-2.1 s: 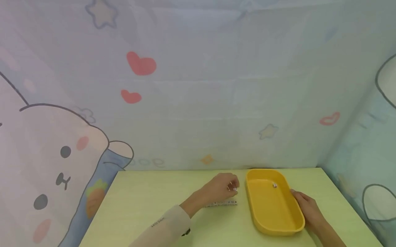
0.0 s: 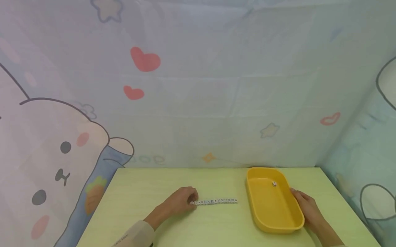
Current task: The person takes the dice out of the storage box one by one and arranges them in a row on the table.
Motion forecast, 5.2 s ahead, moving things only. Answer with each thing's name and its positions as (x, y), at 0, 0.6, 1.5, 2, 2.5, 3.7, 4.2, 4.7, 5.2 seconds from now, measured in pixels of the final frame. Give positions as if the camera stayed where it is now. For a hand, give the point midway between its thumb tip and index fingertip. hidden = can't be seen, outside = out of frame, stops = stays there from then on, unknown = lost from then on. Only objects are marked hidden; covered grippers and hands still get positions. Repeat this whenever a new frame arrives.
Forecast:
small white die: (274, 183) (274, 183) (274, 183) (274, 183) (274, 183) (275, 189) (275, 189) (278, 186) (255, 183)
left hand: (196, 200) (231, 184) (262, 176) (272, 177) (273, 179) (270, 185) (269, 186) (272, 183) (252, 180)

